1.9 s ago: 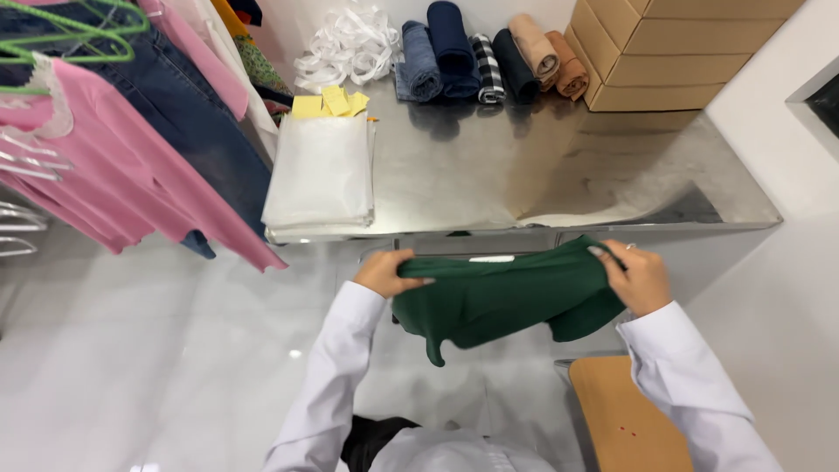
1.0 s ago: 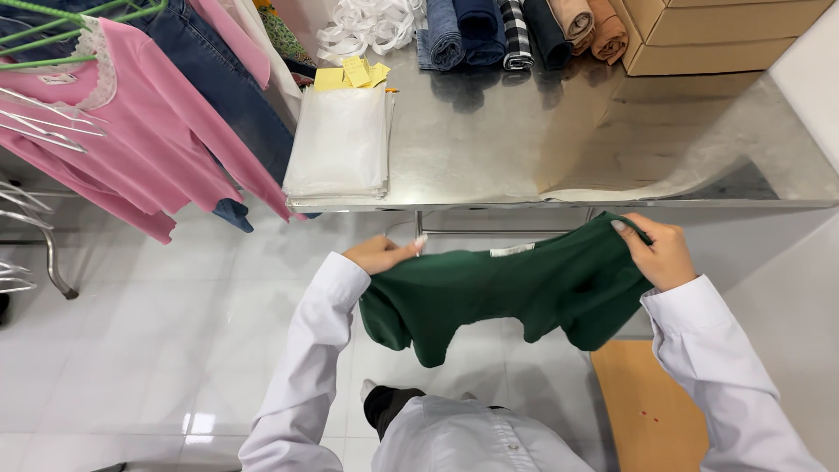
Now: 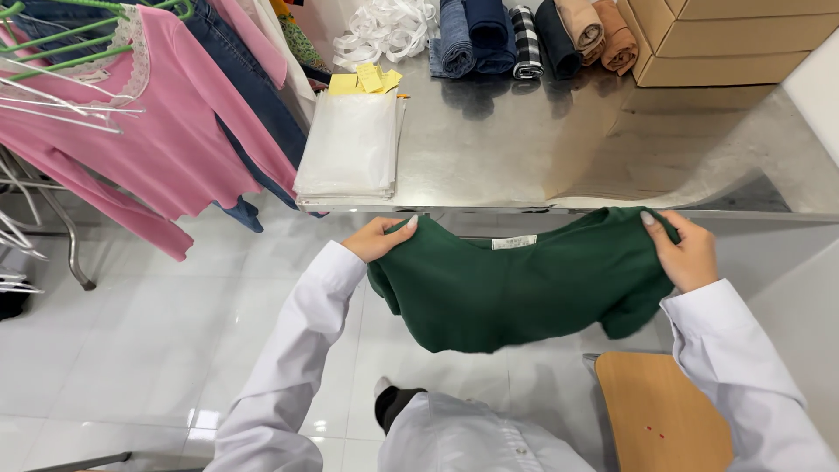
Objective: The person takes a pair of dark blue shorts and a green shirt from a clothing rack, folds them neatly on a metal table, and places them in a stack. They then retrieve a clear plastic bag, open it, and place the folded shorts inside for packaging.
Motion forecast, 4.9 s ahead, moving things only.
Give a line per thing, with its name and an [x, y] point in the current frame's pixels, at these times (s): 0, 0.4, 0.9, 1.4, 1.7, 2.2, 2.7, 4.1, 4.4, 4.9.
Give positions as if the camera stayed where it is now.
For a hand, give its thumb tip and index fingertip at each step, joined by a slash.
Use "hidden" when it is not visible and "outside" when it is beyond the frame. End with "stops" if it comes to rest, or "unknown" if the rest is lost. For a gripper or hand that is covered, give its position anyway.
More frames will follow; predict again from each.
dark green shirt: [514, 288] [508, 285] [500, 267] [495, 226] [512, 215] [537, 188] [580, 263] [548, 243] [559, 264] [572, 267]
left hand: [416, 219]/[428, 242] [419, 231]/[415, 235] [373, 217]/[377, 205] [437, 152]/[435, 158] [508, 147]/[508, 158] [541, 132]/[538, 143] [552, 180]/[574, 200] [564, 207]/[593, 196] [551, 210]/[568, 205] [585, 216]/[584, 214]
right hand: [646, 215]/[645, 221] [626, 218]/[623, 225] [624, 211]/[622, 202] [595, 145]/[598, 147] [536, 145]/[534, 152] [539, 154]/[534, 153] [577, 231]/[577, 197] [614, 221]/[630, 209] [597, 231]/[629, 218] [594, 249]/[606, 236]

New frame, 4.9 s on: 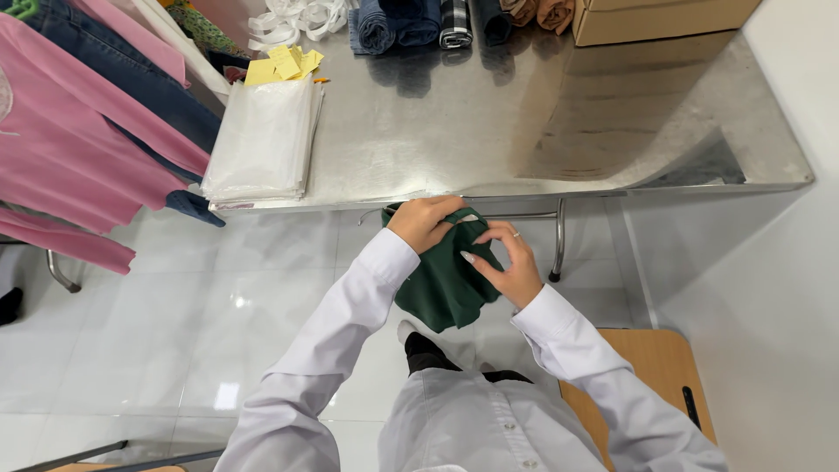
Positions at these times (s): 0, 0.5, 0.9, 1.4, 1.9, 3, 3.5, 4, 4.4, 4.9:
dark green shirt: [446, 275] [444, 273] [438, 284] [453, 282] [446, 279] [469, 249] [467, 234] [470, 192] [469, 140] [453, 130]
left hand: [463, 217]/[461, 215] [476, 223]/[457, 221] [466, 240]/[448, 224] [463, 239]/[475, 203] [462, 214]/[456, 213] [412, 238]/[397, 171] [384, 183]/[378, 171] [389, 143]/[387, 144] [406, 83]/[403, 83] [410, 51]/[410, 46]
right hand: [466, 256]/[479, 240] [477, 245]/[504, 222] [453, 266]/[471, 226] [470, 241]/[481, 244] [463, 266]/[475, 269] [537, 248]/[541, 207] [555, 218]/[561, 214] [559, 189]/[561, 183] [554, 125]/[557, 121] [529, 88]/[536, 89]

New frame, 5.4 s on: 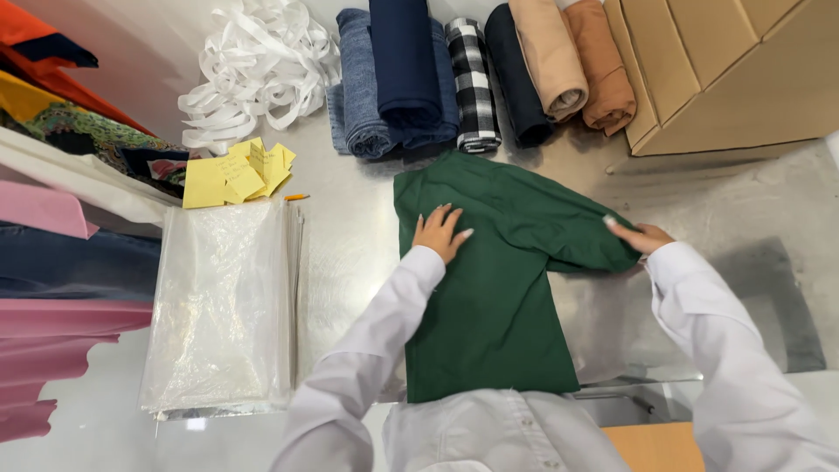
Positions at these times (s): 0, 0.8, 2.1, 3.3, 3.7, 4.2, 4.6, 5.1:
dark green shirt: [492, 275] [480, 287] [476, 270] [480, 281] [485, 288] [484, 296] [482, 301] [488, 304]
left hand: [469, 232]/[460, 211] [456, 235]/[448, 207] [400, 189]/[395, 191] [414, 210]/[414, 210] [440, 236]/[425, 201] [426, 262]/[436, 253] [430, 266]/[426, 226] [438, 240]/[441, 236]
right hand: [601, 224]/[626, 232] [487, 267]/[494, 228] [505, 188]/[513, 177] [519, 208]/[502, 202] [499, 230]/[488, 197] [520, 257]/[506, 243] [505, 254]/[497, 228] [508, 229]/[510, 231]

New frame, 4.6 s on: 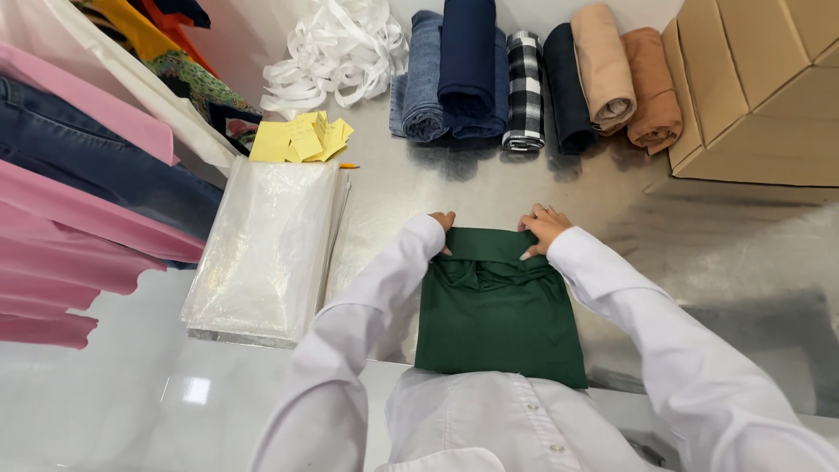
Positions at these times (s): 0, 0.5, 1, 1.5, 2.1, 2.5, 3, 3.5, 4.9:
dark green shirt: [496, 302] [501, 303] [502, 295] [503, 303] [504, 318] [503, 325] [498, 336] [486, 303] [490, 267]
left hand: [449, 258]/[451, 220] [461, 232]/[464, 228] [471, 244]/[468, 206] [459, 249]/[476, 228] [459, 274]/[468, 242] [458, 284]/[467, 265] [467, 322]/[467, 283] [455, 249]/[462, 239] [477, 263]/[481, 231]
right hand: [525, 259]/[522, 232] [533, 233]/[535, 233] [538, 245]/[536, 211] [538, 268]/[542, 246] [543, 287]/[538, 266] [525, 325]/[526, 282] [533, 325]/[530, 297] [522, 265]/[514, 240] [497, 267]/[494, 226]

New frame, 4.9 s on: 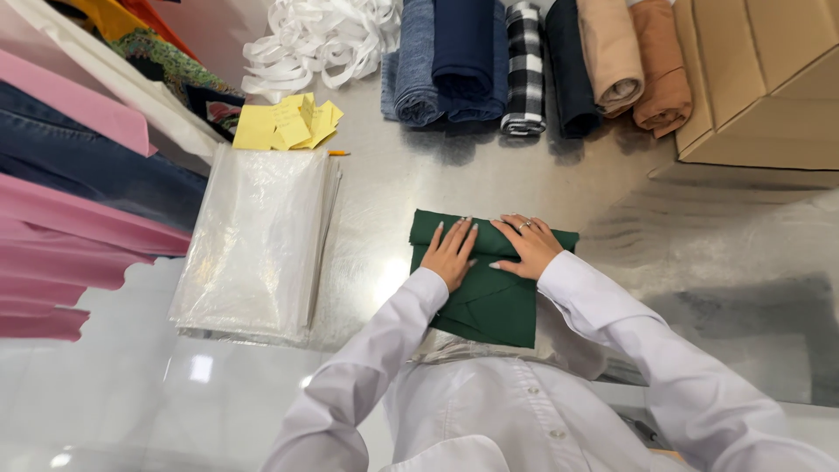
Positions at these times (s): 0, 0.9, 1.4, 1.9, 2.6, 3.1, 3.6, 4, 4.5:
dark green shirt: [488, 265] [495, 252] [492, 266] [485, 257] [474, 259] [499, 233] [601, 172] [679, 89] [638, 51]
left hand: [474, 261]/[478, 227] [464, 255]/[467, 229] [474, 255]/[477, 221] [470, 241]/[467, 245] [442, 254]/[419, 253] [505, 212]/[489, 212] [625, 156]/[588, 139] [676, 102]/[643, 98] [612, 126]/[617, 124]
right hand: [496, 265]/[492, 222] [515, 259]/[507, 223] [514, 278]/[507, 266] [530, 239]/[526, 224] [496, 265]/[500, 245] [508, 248]/[527, 212] [589, 209]/[612, 186] [666, 108]/[687, 95] [644, 54]/[651, 46]

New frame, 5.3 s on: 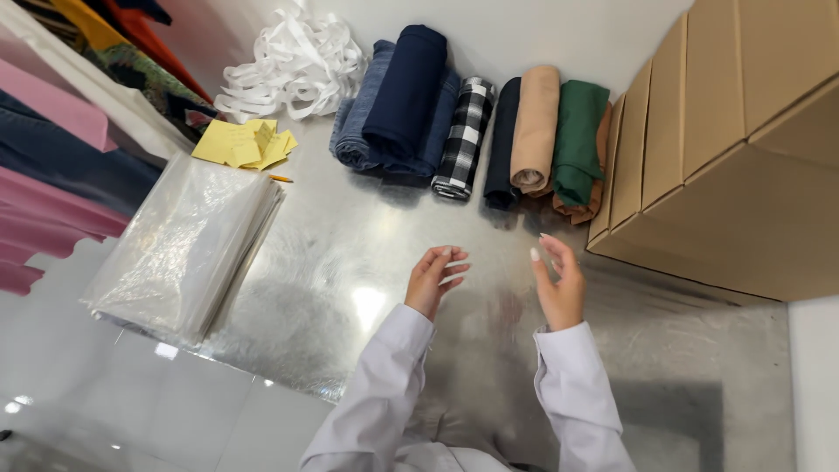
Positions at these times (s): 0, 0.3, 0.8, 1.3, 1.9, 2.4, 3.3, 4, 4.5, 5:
left hand: [448, 250]/[457, 250] [382, 253]/[395, 251] [156, 348]/[176, 341] [32, 471]/[54, 463] outside outside outside outside outside outside
right hand: [532, 255]/[545, 239] [583, 298]/[590, 288] [321, 431]/[328, 414] outside [53, 452]/[65, 439] outside outside outside outside outside

